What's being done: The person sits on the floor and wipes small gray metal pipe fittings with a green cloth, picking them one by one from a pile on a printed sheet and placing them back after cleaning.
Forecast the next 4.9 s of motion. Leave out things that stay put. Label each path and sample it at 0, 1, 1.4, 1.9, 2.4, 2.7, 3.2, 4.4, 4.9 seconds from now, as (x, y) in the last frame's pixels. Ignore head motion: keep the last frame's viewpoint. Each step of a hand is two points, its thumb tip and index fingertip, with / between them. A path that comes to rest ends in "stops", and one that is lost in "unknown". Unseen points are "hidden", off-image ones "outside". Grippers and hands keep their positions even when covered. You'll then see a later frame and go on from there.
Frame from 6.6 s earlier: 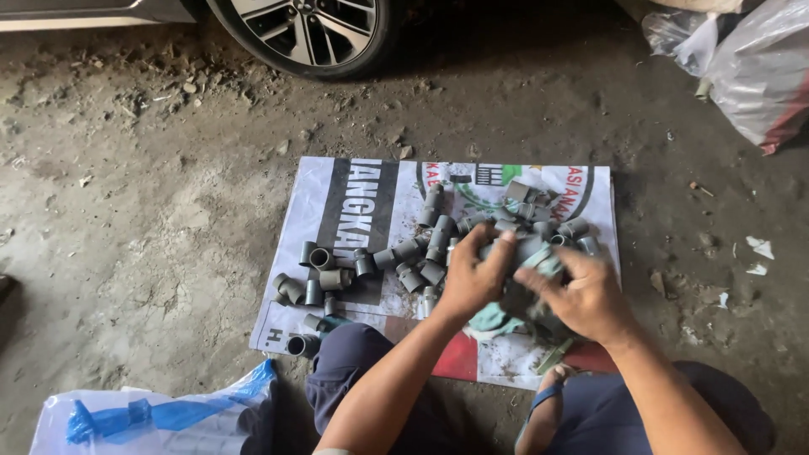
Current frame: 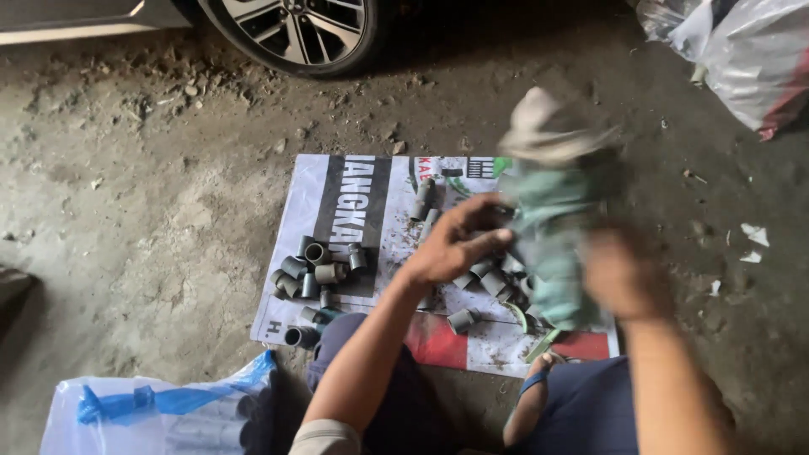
green cloth: (554, 209) (532, 179) (524, 187) (524, 204) (623, 206) (656, 242) (649, 264) (495, 235) (487, 204)
gray threaded pipe fitting: (496, 230) hidden hidden hidden (445, 398) hidden hidden hidden hidden
left hand: (496, 239)/(501, 218) (485, 201)/(494, 197) (509, 243)/(489, 230) (483, 201)/(482, 246) (442, 264)/(432, 262) (468, 405)/(462, 402) (471, 430)/(467, 403) (452, 181)/(463, 203) (442, 185)/(454, 201)
right hand: (608, 232)/(608, 210) (557, 181)/(542, 190) (568, 187)/(549, 201) (567, 201)/(571, 191) (663, 198)/(670, 176) (683, 216)/(695, 207) (701, 216)/(692, 196) (488, 221)/(503, 211) (470, 198)/(498, 205)

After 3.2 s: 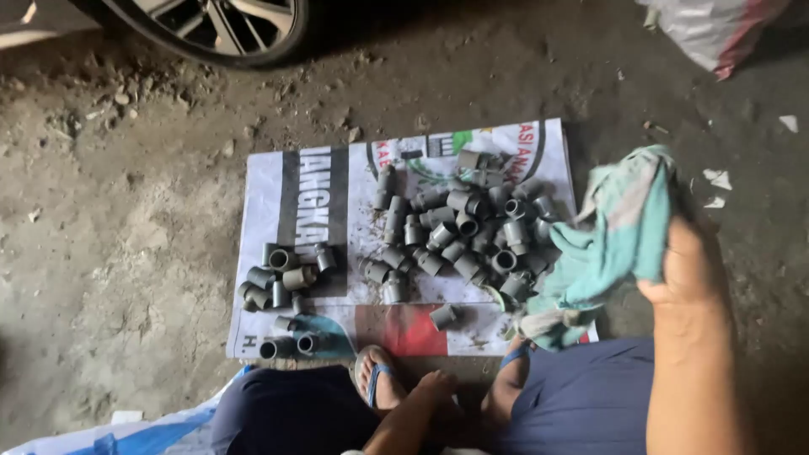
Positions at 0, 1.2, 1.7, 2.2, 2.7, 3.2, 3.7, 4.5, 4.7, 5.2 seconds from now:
green cloth: (609, 240) (448, 231) (441, 193) (440, 241) (417, 227) (413, 231) (442, 208) (438, 277) (424, 280) (432, 286)
gray threaded pipe fitting: hidden hidden hidden (435, 186) (423, 202) (413, 201) (426, 181) (432, 214) (438, 211) (422, 217)
left hand: (465, 410)/(459, 384) (392, 180)/(410, 200) (392, 179)/(408, 192) (418, 188)/(411, 187) (382, 182)/(389, 190) (385, 176)/(403, 195) (373, 166)/(396, 183) (385, 184)/(396, 203) (392, 186)/(409, 207) (387, 195)/(401, 194)
right hand: (656, 185)/(647, 162) (438, 216)/(452, 204) (421, 191)/(454, 192) (419, 171)/(458, 186) (394, 221)/(405, 215) (379, 230)/(406, 229) (403, 197)/(424, 200) (409, 228)/(422, 236) (408, 252)/(433, 251) (408, 267)/(413, 262)

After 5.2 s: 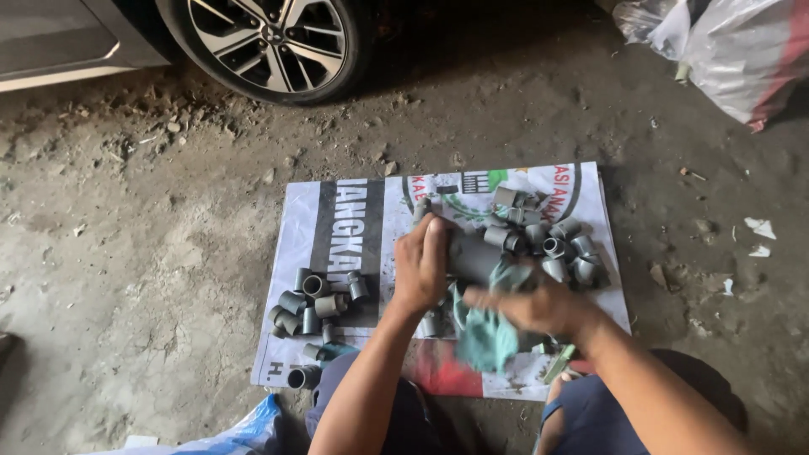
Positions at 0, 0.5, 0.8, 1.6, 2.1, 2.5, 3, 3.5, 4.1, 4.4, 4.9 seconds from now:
green cloth: (489, 326) (482, 342) (461, 348) (475, 290) (455, 344) (483, 337) (474, 270) (514, 242) (480, 263) (493, 251) (490, 257)
gray threaded pipe fitting: (470, 257) (465, 268) (465, 265) (474, 230) (454, 258) (461, 246) (449, 237) (472, 244) (473, 260) (474, 268) (460, 259)
left hand: (445, 233)/(457, 233) (458, 246)/(461, 186) (464, 228)/(464, 214) (425, 215)/(446, 191) (392, 211)/(463, 189) (469, 218)/(471, 218) (453, 217)/(458, 209) (500, 243)/(485, 227) (433, 203)/(476, 203) (467, 210)/(473, 219) (442, 202)/(478, 224)
right hand: (465, 305)/(469, 301) (474, 317)/(466, 319) (471, 303)/(485, 302) (462, 273)/(485, 277) (471, 308)/(477, 292) (466, 297)/(473, 294) (498, 276)/(490, 252) (474, 265)/(482, 257) (469, 271)/(471, 250) (494, 238)/(495, 236) (492, 251)/(496, 245)

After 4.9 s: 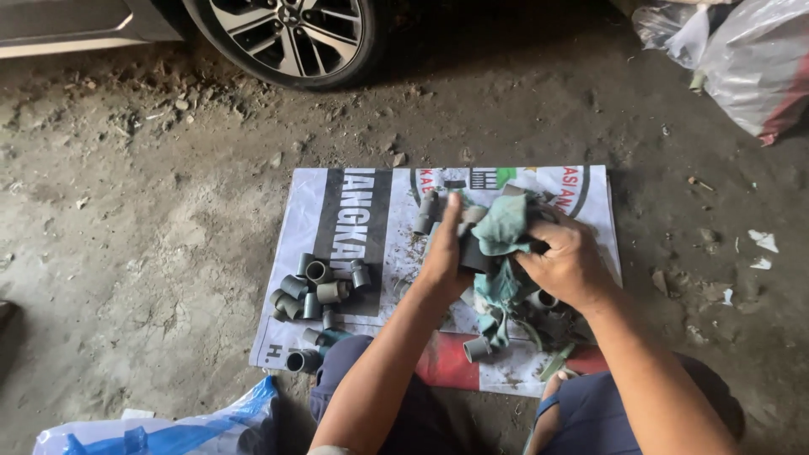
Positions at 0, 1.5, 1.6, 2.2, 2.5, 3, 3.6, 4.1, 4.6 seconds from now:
green cloth: (503, 246) (504, 281) (509, 281) (506, 294) (486, 296) (498, 289) (496, 306) (506, 287) (516, 263)
gray threaded pipe fitting: (471, 248) (482, 261) (485, 259) (472, 232) (465, 228) (475, 232) (480, 235) hidden hidden
left hand: (458, 189)/(491, 214) (486, 213)/(499, 229) (488, 209)/(503, 230) (475, 206)/(484, 213) (466, 209)/(463, 212) (459, 200)/(483, 213) (470, 216)/(472, 228) (481, 203)/(484, 210) (488, 213)/(483, 221)
right hand: (505, 241)/(510, 235) (500, 241)/(509, 233) (497, 244)/(508, 237) (505, 244)/(498, 235) (495, 248)/(493, 239) (509, 242)/(503, 239) (509, 251)/(496, 239) (510, 252)/(510, 224) (509, 225)/(524, 222)

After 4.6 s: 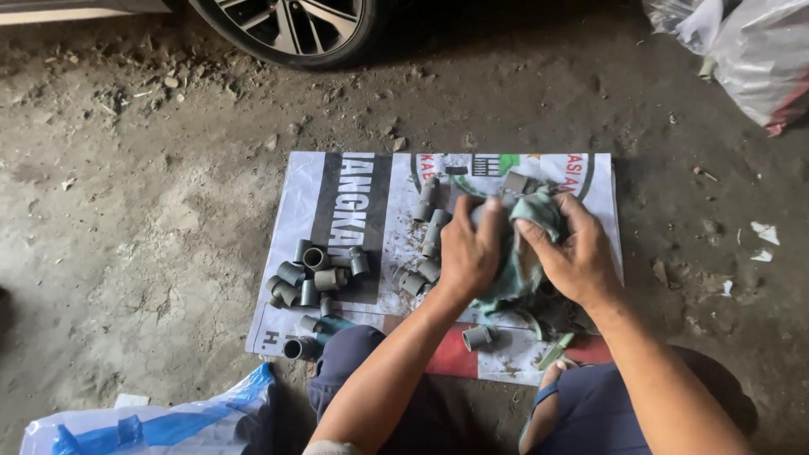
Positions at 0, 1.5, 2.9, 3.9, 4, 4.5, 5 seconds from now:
green cloth: (522, 253) (506, 298) (503, 277) (501, 279) (502, 278) (500, 295) (490, 289)
left hand: (494, 200)/(487, 209) (509, 241)/(499, 243) (475, 207)/(480, 232) (457, 196)/(487, 205) (461, 198)/(488, 212) (463, 193)/(484, 213) (470, 195)/(480, 210)
right hand: (515, 214)/(532, 211) (506, 279)/(514, 252) (492, 269)/(501, 237) (506, 257)/(519, 257) (513, 257)/(523, 255) (507, 252)/(510, 243) (502, 275)/(511, 272)

